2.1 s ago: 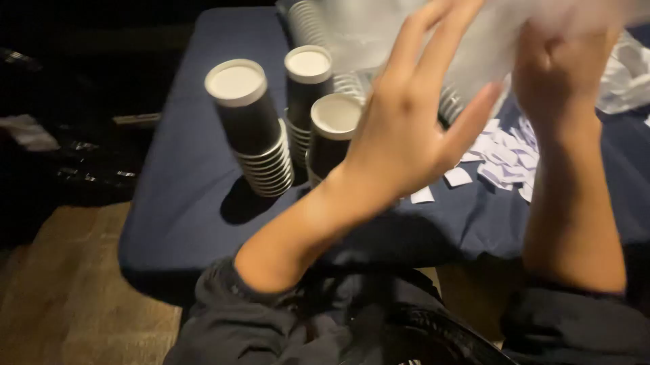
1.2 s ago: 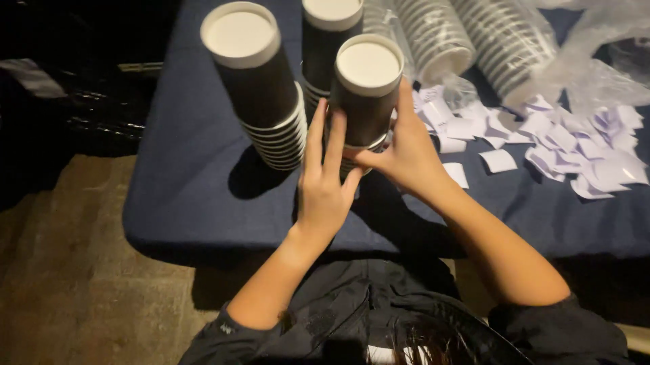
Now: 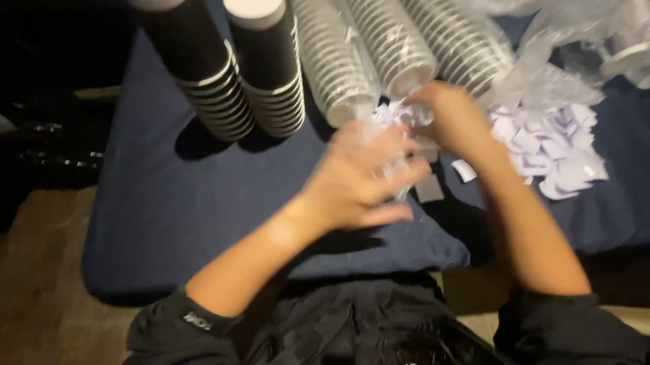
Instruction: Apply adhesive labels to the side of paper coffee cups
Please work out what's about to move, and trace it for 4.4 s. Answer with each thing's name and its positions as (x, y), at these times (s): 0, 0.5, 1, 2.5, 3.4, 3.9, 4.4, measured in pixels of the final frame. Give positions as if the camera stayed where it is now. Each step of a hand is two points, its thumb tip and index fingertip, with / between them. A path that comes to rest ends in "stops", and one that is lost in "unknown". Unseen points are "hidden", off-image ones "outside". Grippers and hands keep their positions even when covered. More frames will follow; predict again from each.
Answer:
white square label: hidden hidden hidden (430, 145) (465, 149) (423, 171) hidden
left hand: (414, 212)/(424, 170) (341, 128)/(343, 122) (381, 133)/(374, 111) (404, 135)/(422, 125) (384, 128)/(382, 109) (415, 140)/(428, 106) (426, 182)/(435, 156)
right hand: (408, 128)/(403, 106) (414, 145)/(407, 138) (425, 148)/(425, 116) (442, 160)/(448, 142) (470, 167)/(458, 142) (445, 137)/(427, 111) (436, 199)/(434, 167)

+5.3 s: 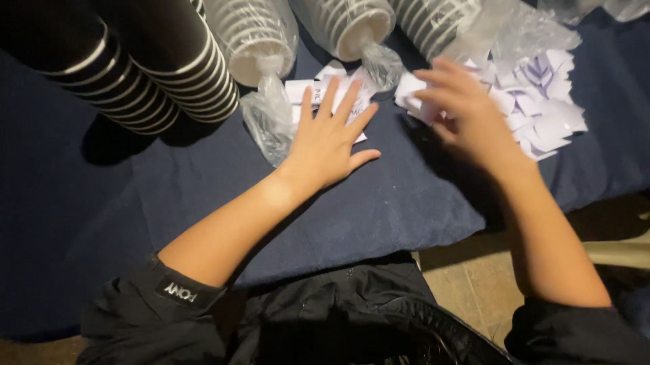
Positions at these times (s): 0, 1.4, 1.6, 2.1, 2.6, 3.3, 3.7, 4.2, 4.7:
stack of black paper cups: (181, 56) (181, 56) (181, 56) (181, 56) (148, 29) (210, 114) (138, 79) (127, 86) (127, 86)
white MC logo sticker: hidden hidden hidden hidden hidden hidden (343, 117) (337, 92) (318, 103)
left hand: (380, 155)/(375, 103) (427, 104)/(441, 79) (404, 121)/(393, 55) (328, 112)/(332, 88) (228, 80)/(95, 62) (204, 141)/(209, 107) (210, 112)/(77, 80) (237, 124)/(93, 124) (314, 120)/(320, 111)
right hand: (438, 119)/(414, 95) (485, 94)/(464, 80) (465, 96)/(442, 78) (338, 98)/(333, 83) (118, 43)/outside (275, 193)/(321, 119) (352, 124)/(339, 104) (356, 99)/(344, 102) (334, 98)/(331, 104)

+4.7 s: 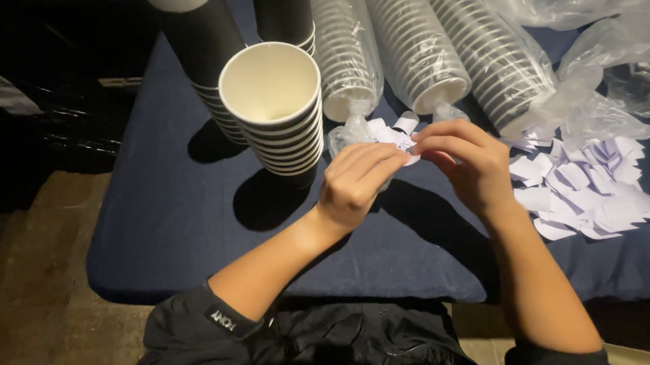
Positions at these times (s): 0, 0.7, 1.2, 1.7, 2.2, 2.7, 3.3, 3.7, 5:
stack of black paper cups: (277, 117) (277, 117) (277, 117) (277, 117) (277, 117) (277, 117) (277, 117) (277, 117) (338, 90)
white MC logo sticker: (406, 150) (389, 139) (389, 141) (387, 143) (386, 145) (402, 161) (387, 171) (426, 145) (363, 156)
left hand: (403, 164)/(410, 157) (392, 160)/(400, 154) (392, 161)/(400, 156) (391, 162)/(401, 157) (390, 164)/(399, 158) (397, 167)/(392, 171) (380, 167)/(378, 170) (368, 215)/(317, 200) (324, 126)/(340, 101)
right hand: (417, 148)/(414, 153) (400, 160)/(400, 155) (400, 159)/(401, 156) (403, 161)/(402, 160) (399, 162)/(396, 160) (430, 165)/(431, 157) (415, 180)/(431, 157) (434, 147)/(438, 150) (375, 156)/(381, 160)

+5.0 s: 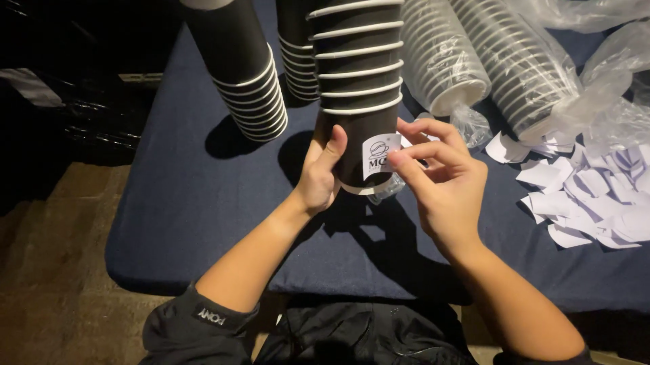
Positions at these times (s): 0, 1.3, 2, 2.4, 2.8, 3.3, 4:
stack of black paper cups: (357, 86) (350, 92) (429, 101) (447, 106) (531, 78) (397, 96) (320, 87)
black paper cup: (361, 152) (360, 160) (373, 170) (380, 167) (278, 97) (427, 42) (320, 54)
left hand: (342, 123)/(359, 98) (347, 155)/(349, 114) (397, 188)/(367, 98) (398, 190)/(385, 106) (345, 135)/(255, 71) (394, 195)/outside (355, 138)/(266, 83)
right hand: (393, 155)/(399, 158) (351, 179)/(398, 109) (383, 161)/(419, 108) (401, 154)/(437, 95) (461, 118)/(536, 66) (372, 182)/(385, 109) (427, 143)/(426, 142)

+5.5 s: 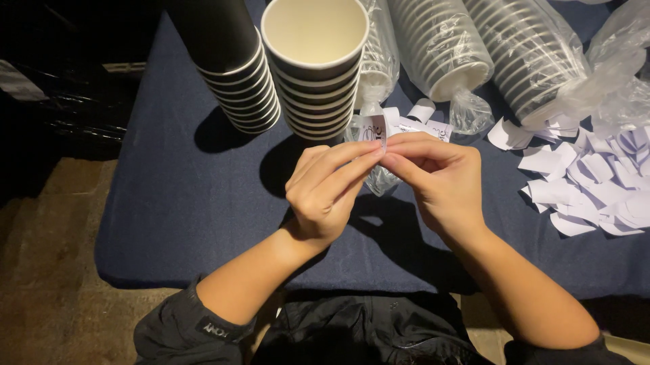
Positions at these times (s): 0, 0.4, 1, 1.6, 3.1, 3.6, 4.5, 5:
stack of black paper cups: (317, 66) (317, 66) (317, 66) (317, 66) (313, 65) (334, 75) (339, 73) (347, 72)
black paper cup: (315, 30) (315, 30) (315, 30) (315, 30) (311, 17) hidden hidden hidden
black paper cup: hidden hidden hidden hidden (316, 138) (356, 145) (361, 152) (371, 159)
white MC logo sticker: (372, 130) (372, 127) (374, 126) (396, 155) (411, 146) (374, 154) (373, 153) (379, 159)
white sticker backing paper: hidden hidden hidden (460, 138) hidden hidden (482, 146) (482, 146)
left hand: (371, 161)/(379, 151) (372, 157)/(384, 152) (381, 158)/(388, 152) (370, 160)/(370, 158) (351, 122)/(283, 97) (324, 120)/(340, 106) (339, 132)/(336, 106) (339, 134)/(360, 106)
right hand: (382, 158)/(383, 154) (383, 155)/(384, 148) (385, 153)/(387, 147) (487, 138)/(481, 135) (411, 148)/(426, 86) (390, 143)/(432, 110) (382, 144)/(426, 119) (362, 145)/(407, 107)

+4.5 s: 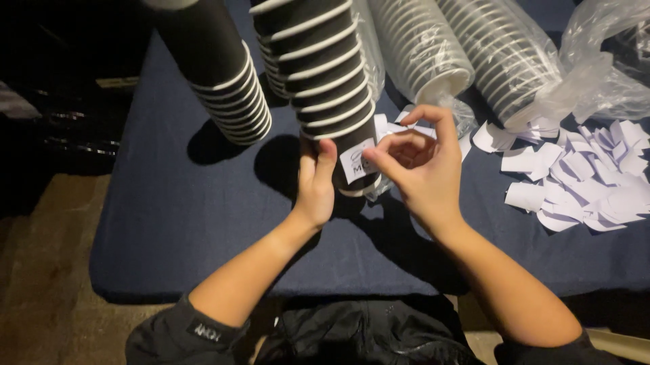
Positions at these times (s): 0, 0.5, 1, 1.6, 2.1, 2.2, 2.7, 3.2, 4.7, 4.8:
stack of black paper cups: (323, 86) (330, 85) (324, 86) (306, 81) (323, 84) (324, 84) (431, 116) (490, 102) (338, 93) (336, 95)
black paper cup: hidden hidden (295, 8) (304, 11) (311, 13) (313, 16) (488, 67) (567, 55) hidden hidden
black paper cup: (348, 160) (357, 167) (356, 163) (337, 152) (335, 169) (333, 166) (355, 182) (373, 188) (337, 21) (337, 20)
white MC logo sticker: (357, 161) (365, 167) (364, 166) (341, 151) (354, 169) (354, 165) hidden hidden hidden hidden
left hand: (326, 143)/(323, 117) (326, 144)/(346, 117) (318, 142)/(342, 116) (310, 128)/(325, 112) (370, 167)/(311, 112) (369, 165)/(312, 115) (387, 205)/(356, 113) (388, 223)/(373, 117) (362, 175)/(337, 110) (361, 165)/(332, 112)
right hand: (366, 152)/(407, 127) (347, 154)/(389, 116) (358, 150)/(386, 109) (359, 160)/(361, 98) (496, 191)/(522, 164) (469, 184)/(550, 144) (377, 180)/(401, 122) (421, 148)/(455, 121) (363, 160)/(375, 99) (365, 162)/(374, 101)

